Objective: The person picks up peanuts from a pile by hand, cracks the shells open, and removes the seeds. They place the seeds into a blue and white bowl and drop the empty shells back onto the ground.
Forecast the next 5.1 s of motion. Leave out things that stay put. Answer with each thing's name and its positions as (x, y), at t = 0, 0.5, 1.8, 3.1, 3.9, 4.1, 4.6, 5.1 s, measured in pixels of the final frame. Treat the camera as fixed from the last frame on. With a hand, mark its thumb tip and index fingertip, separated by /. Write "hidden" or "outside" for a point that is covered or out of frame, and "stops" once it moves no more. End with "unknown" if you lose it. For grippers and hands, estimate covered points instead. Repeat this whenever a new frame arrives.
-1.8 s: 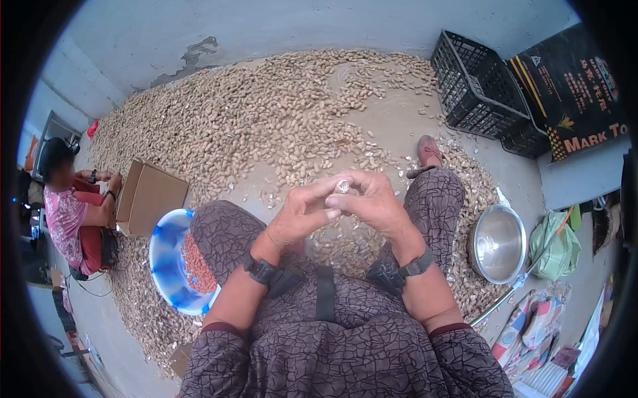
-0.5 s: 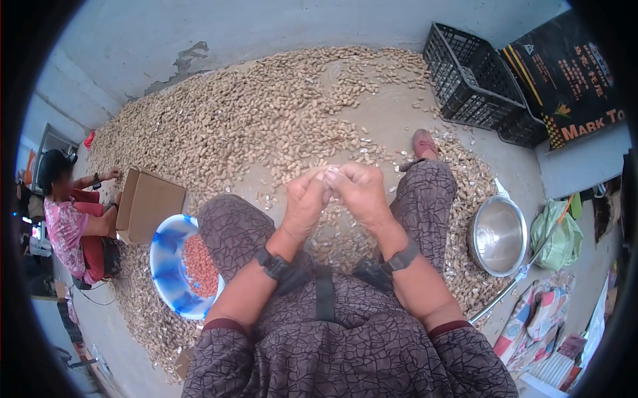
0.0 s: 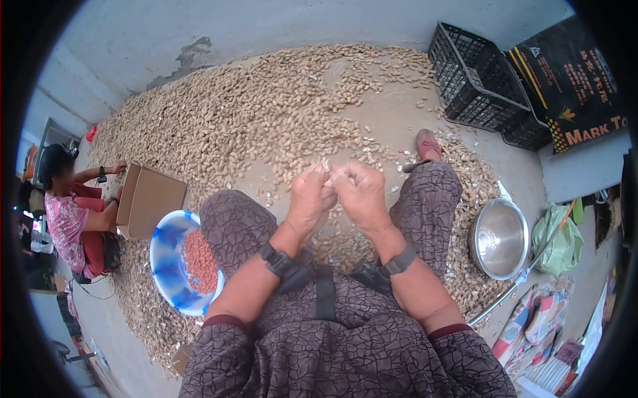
peanut pod: (328, 175) (341, 176) hidden hidden hidden hidden hidden hidden
peanut pod: hidden hidden hidden (335, 178) (340, 177) (338, 177) (338, 176) (325, 186)
left hand: (321, 167)/(330, 172) (336, 172)/(342, 183) (340, 194)/(352, 192) (330, 175)/(345, 182) (330, 170)/(341, 173) (331, 172)/(337, 172) (331, 172)/(336, 173) (317, 164)/(326, 173)
right hand: (336, 176)/(335, 179) (348, 174)/(349, 177) (363, 189)/(358, 190) (335, 178)/(328, 182) (348, 177)/(351, 175) (345, 175)/(348, 176) (341, 177)/(342, 176) (332, 185)/(333, 183)

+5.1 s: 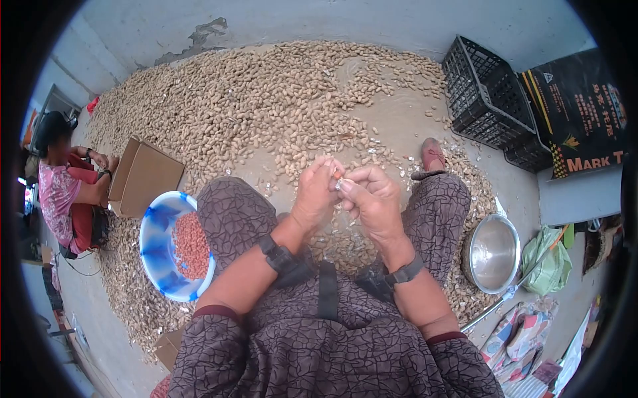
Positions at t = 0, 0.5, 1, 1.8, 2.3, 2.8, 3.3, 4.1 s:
peanut pod: (337, 182) (349, 181) (349, 177) (361, 180) (360, 177) (357, 170) (359, 175) (359, 183)
left hand: (331, 159)/(340, 169) (335, 159)/(351, 162) (341, 158)/(356, 172) (344, 175)/(355, 174) (359, 184)/(358, 177) (351, 180)/(358, 165) (352, 181)/(359, 174) (358, 182)/(357, 186)
right hand: (346, 182)/(346, 181) (360, 175)/(354, 176) (358, 179)/(355, 181) (372, 181)/(372, 179) (368, 174)/(371, 175) (361, 179)/(362, 171) (362, 181)/(360, 176) (362, 183)/(362, 187)

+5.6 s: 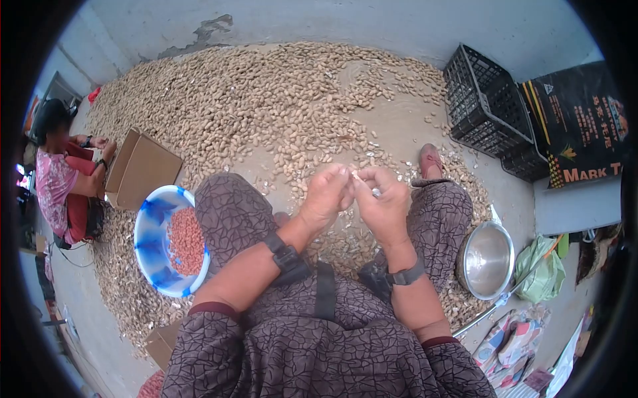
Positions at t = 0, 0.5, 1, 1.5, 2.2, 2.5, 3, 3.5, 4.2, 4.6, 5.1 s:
peanut pod: hidden hidden hidden (367, 199) (363, 188) (351, 194) hidden hidden (357, 172) (350, 175) (345, 175)
left hand: (346, 168)/(354, 174) (351, 175)/(357, 186) (369, 194)/(377, 195) (371, 200)/(373, 202) (355, 187)/(364, 191) (357, 193)/(372, 189) (360, 190)/(373, 184) (356, 189)/(369, 190) (351, 175)/(364, 169) (348, 175)/(359, 174) (340, 171)/(351, 176)
right hand: (361, 182)/(363, 177) (367, 181)/(366, 177) (386, 168)/(372, 185) (385, 166)/(365, 181) (367, 189)/(363, 183) (362, 192)/(356, 184) (354, 190)/(344, 179) (357, 182)/(347, 181) (361, 173)/(358, 183) (355, 173)/(355, 183) (353, 175)/(352, 183)

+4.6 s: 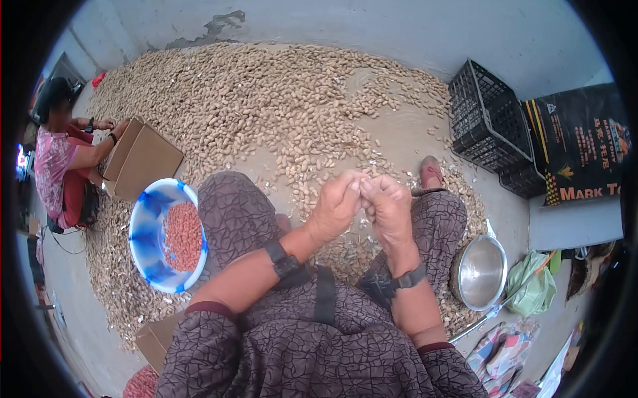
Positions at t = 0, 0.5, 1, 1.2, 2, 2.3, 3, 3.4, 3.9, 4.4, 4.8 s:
handful of red peanut seeds: hidden hidden hidden hidden (310, 151) (304, 114) (285, 106) (283, 109) (278, 108) (283, 111) (285, 110)
left hand: (357, 182)/(368, 181) (349, 177)/(359, 183) (342, 167)/(352, 183) (345, 168)/(354, 184) (320, 131)/(330, 137) (312, 95)/(323, 102) (287, 82)/(300, 90) (284, 84)/(300, 90) (277, 82)/(293, 89) (276, 86)/(295, 92) (282, 87)/(299, 94)
right hand: (365, 181)/(364, 191) (363, 183)/(360, 190) (364, 183)/(360, 184) (352, 194)/(355, 190) (365, 227)/(376, 225) (344, 200)/(350, 200) (333, 207)/(333, 203) (343, 195)/(337, 194) (324, 197)/(330, 198) (318, 198)/(321, 202) (315, 196)/(315, 197)

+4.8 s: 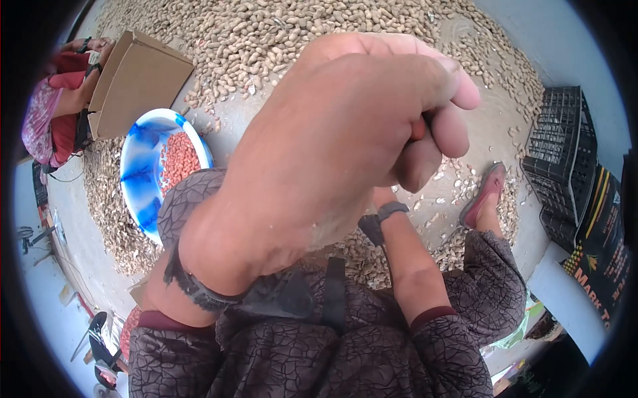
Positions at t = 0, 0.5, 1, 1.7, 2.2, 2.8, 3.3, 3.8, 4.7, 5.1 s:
left hand: (439, 66)/(462, 99) (446, 67)/(469, 98) (441, 74)/(458, 98) (420, 131)/(435, 147) (442, 209)/(442, 218) (456, 274)/(457, 258) (447, 250)/(443, 250) (453, 246)/(450, 246) (452, 286)/(460, 268) (456, 290)/(468, 273)
right hand: (363, 170)/(363, 169) (356, 174)/(359, 177) (360, 181)/(360, 179) (409, 200)/(405, 210) (458, 216)/(448, 215) (492, 231)/(432, 227) (463, 270)/(444, 262) (452, 270)/(447, 261) (452, 285)/(437, 259) (456, 279)/(440, 259)

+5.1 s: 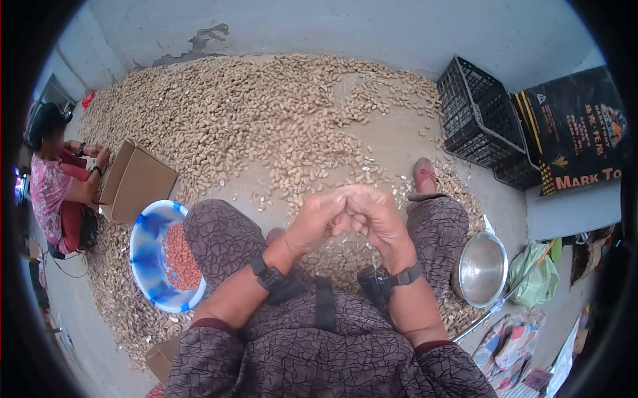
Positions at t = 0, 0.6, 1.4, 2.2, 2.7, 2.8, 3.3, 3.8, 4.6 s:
left hand: (345, 194)/(365, 194) (354, 197)/(368, 198) (340, 186)/(352, 186) (341, 185)/(352, 180) (334, 179)/(348, 178) (333, 177)/(345, 178) (347, 184)/(354, 190) (349, 199)/(357, 203) (346, 201)/(352, 209)
right hand: (350, 195)/(338, 195) (354, 192)/(342, 191) (345, 194)/(339, 191) (350, 186)/(346, 194) (350, 186)/(345, 191) (351, 185)/(346, 189) (357, 186)/(355, 186) (357, 197)/(355, 192) (354, 202)/(354, 199)

